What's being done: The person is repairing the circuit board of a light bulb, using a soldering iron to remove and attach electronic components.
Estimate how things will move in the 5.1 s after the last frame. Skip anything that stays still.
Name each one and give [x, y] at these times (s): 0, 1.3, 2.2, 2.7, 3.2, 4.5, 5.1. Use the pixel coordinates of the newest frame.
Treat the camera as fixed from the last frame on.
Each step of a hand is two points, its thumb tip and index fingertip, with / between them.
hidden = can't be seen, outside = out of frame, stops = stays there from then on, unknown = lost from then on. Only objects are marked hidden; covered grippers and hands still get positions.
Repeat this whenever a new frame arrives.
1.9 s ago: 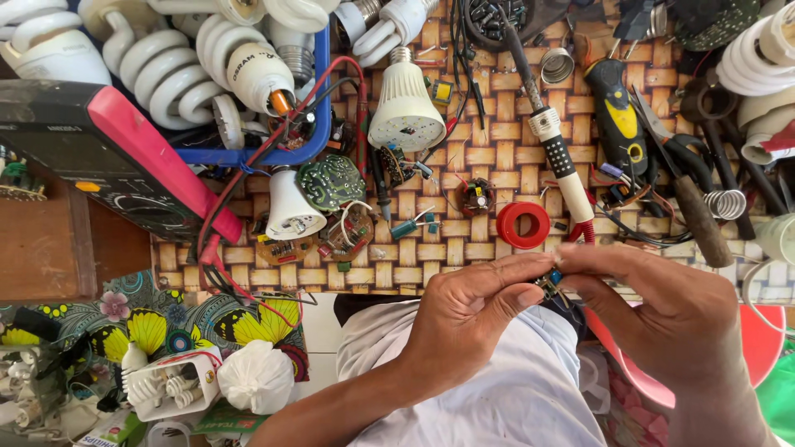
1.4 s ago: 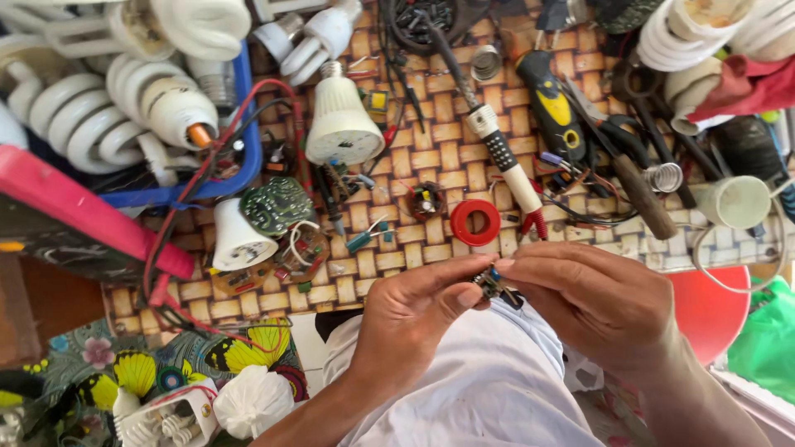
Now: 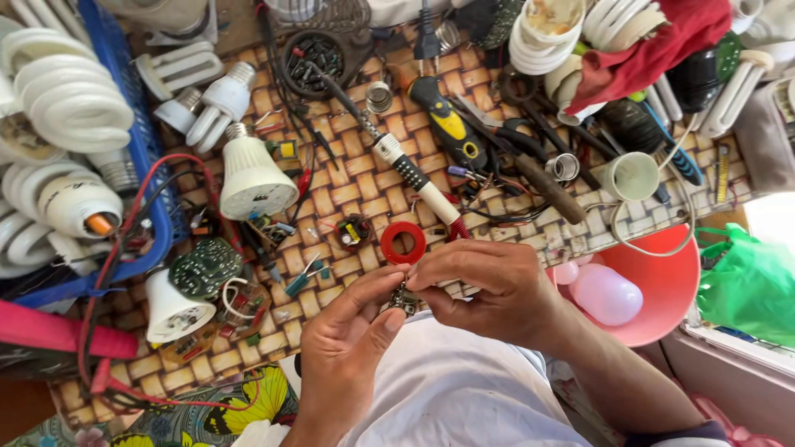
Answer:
small round circuit board with white wire: [401, 298] [373, 273] [333, 300] [346, 322] [352, 309] [359, 321] [366, 326]
tiny blue component: hidden hidden [407, 257] [376, 301] [372, 297] [364, 303] [366, 306]
left hand: [402, 316]/[401, 280] [362, 292]/[359, 255] [351, 326]/[319, 272] [369, 331]/[325, 309] [371, 316]/[332, 296] [378, 318]/[342, 319] [385, 325]/[348, 328]
right hand: [415, 287]/[416, 283] [442, 213]/[437, 204] [413, 257]/[411, 250] [382, 310]/[381, 296] [383, 299]/[379, 290] [373, 308]/[376, 301] [373, 312]/[377, 306]

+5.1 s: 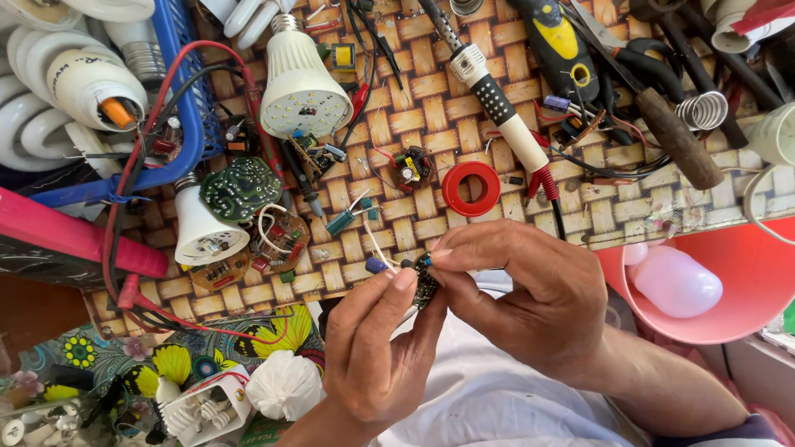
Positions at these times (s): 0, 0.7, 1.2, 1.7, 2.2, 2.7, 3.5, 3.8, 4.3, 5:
small round circuit board with white wire: [422, 284] [428, 283] [429, 281] [439, 255] [393, 250] [364, 239] [404, 263] [407, 266] [412, 273] [412, 272]
tiny blue component: [427, 261] [435, 259] [434, 257] [443, 235] [473, 211] [469, 203] [420, 247] [424, 248] [425, 256] [420, 261]
left hand: [443, 285]/[402, 284] [451, 285]/[407, 278] [446, 278]/[413, 278] [449, 259]/[428, 245] [419, 257]/[367, 243] [383, 267]/[341, 220] [370, 262]/[420, 270] [371, 264]/[421, 266] [380, 278]/[410, 249] [383, 280]/[408, 250]
right hand: [436, 269]/[443, 262] [442, 267]/[455, 261] [446, 277]/[449, 264] [447, 245]/[457, 242] [482, 219]/[483, 205] [478, 210]/[479, 199] [437, 249]/[434, 253] [439, 249]/[437, 248] [444, 256]/[438, 258] [451, 262]/[435, 272]

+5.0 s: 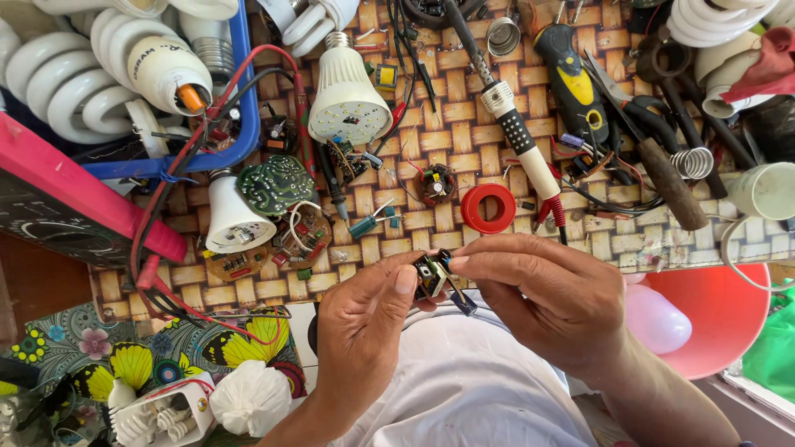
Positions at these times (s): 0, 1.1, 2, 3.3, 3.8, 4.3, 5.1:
small round circuit board with white wire: [432, 274] [442, 284] [452, 280] [475, 227] [495, 224] [525, 202] [463, 189]
left hand: [407, 279]/[427, 254] [416, 285]/[438, 264] [437, 291]/[447, 264] [454, 198]/[466, 220] [489, 164]/[497, 189] [505, 258]/[522, 269] [467, 221]/[473, 192]
right hand: [476, 266]/[461, 273] [482, 276]/[470, 274] [480, 269]/[476, 270] [509, 221]/[492, 198] [499, 218]/[517, 190] [560, 195]/[567, 177] [491, 201]/[498, 180]

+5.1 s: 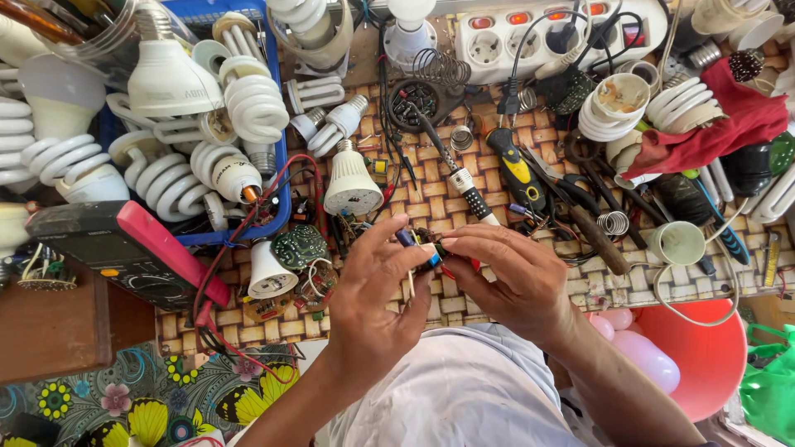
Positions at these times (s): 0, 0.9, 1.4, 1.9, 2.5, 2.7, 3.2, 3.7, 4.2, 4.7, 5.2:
small round circuit board with white wire: [426, 252] [353, 240] [384, 274] [403, 292] [381, 282] [386, 279] [390, 267] [388, 257] [390, 259] [393, 258] [396, 259]
short piece of solder wire: hidden hidden hidden hidden [393, 247] [401, 255] [411, 256] [400, 270] [400, 273] [402, 275] hidden
left hand: [430, 273]/[430, 254] [356, 252]/[341, 235] [392, 282]/[380, 267] [409, 303]/[405, 288] [387, 294]/[372, 279] [390, 293]/[372, 278] [395, 281]/[374, 266] [391, 271]/[374, 255] [393, 272]/[376, 255] [392, 267]/[379, 252] [396, 265]/[383, 250]
right hand: [446, 260]/[448, 246] [426, 220]/[419, 215] [381, 218]/[377, 214] [379, 220]/[378, 221] [408, 246]/[411, 240] [410, 253]/[407, 247] [410, 271]/[411, 261] [405, 272]/[403, 266] [403, 272]/[403, 270] [405, 277]/[406, 271] [430, 256]/[430, 254]

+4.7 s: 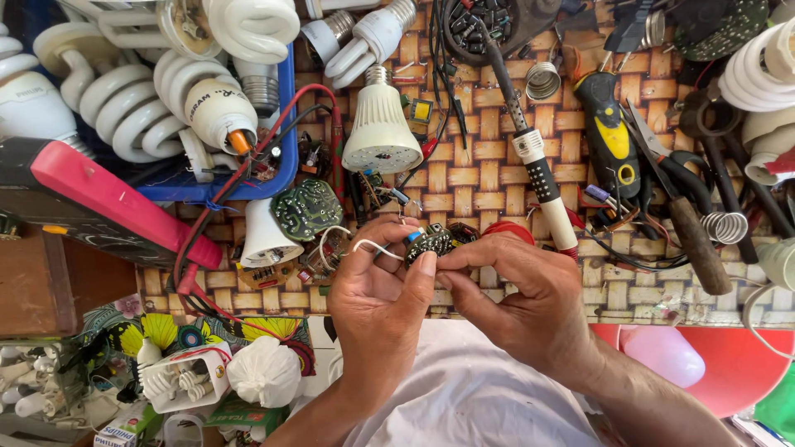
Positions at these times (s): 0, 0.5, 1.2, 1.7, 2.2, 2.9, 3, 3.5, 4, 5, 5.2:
soldering iron with white and black handle: [540, 178] [540, 178] [589, 231] [612, 258] [601, 264] [596, 264] [597, 264] [596, 261] stops
left hand: [426, 258]/[410, 237] [431, 254]/[415, 233] [422, 246]/[416, 226] [426, 243]/[419, 223] [424, 244]/[419, 226] stops
right hand: [443, 274]/[444, 266] [482, 255]/[483, 253] [551, 223]/[563, 187] [561, 257]/[588, 233] [548, 261]/[576, 239] [546, 262]/[572, 239] [543, 262]/[572, 239] [544, 261]/[571, 238] [543, 268]/[568, 232] [554, 272]/[569, 228] [554, 274]/[569, 229]

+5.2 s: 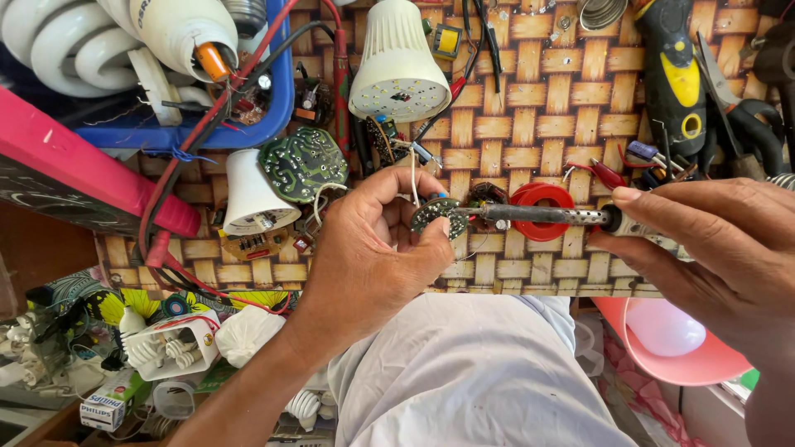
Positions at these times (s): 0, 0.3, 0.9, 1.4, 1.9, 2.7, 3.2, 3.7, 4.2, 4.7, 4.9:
soldering iron with white and black handle: [658, 227] [658, 226] [658, 227] [658, 226] [659, 224] [663, 226] [663, 226] [667, 229] [670, 230] stops
right hand: [597, 248]/[623, 196] [597, 248]/[626, 194] [596, 249]/[625, 195] [595, 249]/[625, 192] [593, 246]/[631, 195] [595, 244]/[636, 196] [593, 241]/[634, 196] [595, 245]/[638, 198] [598, 245]/[641, 200] stops

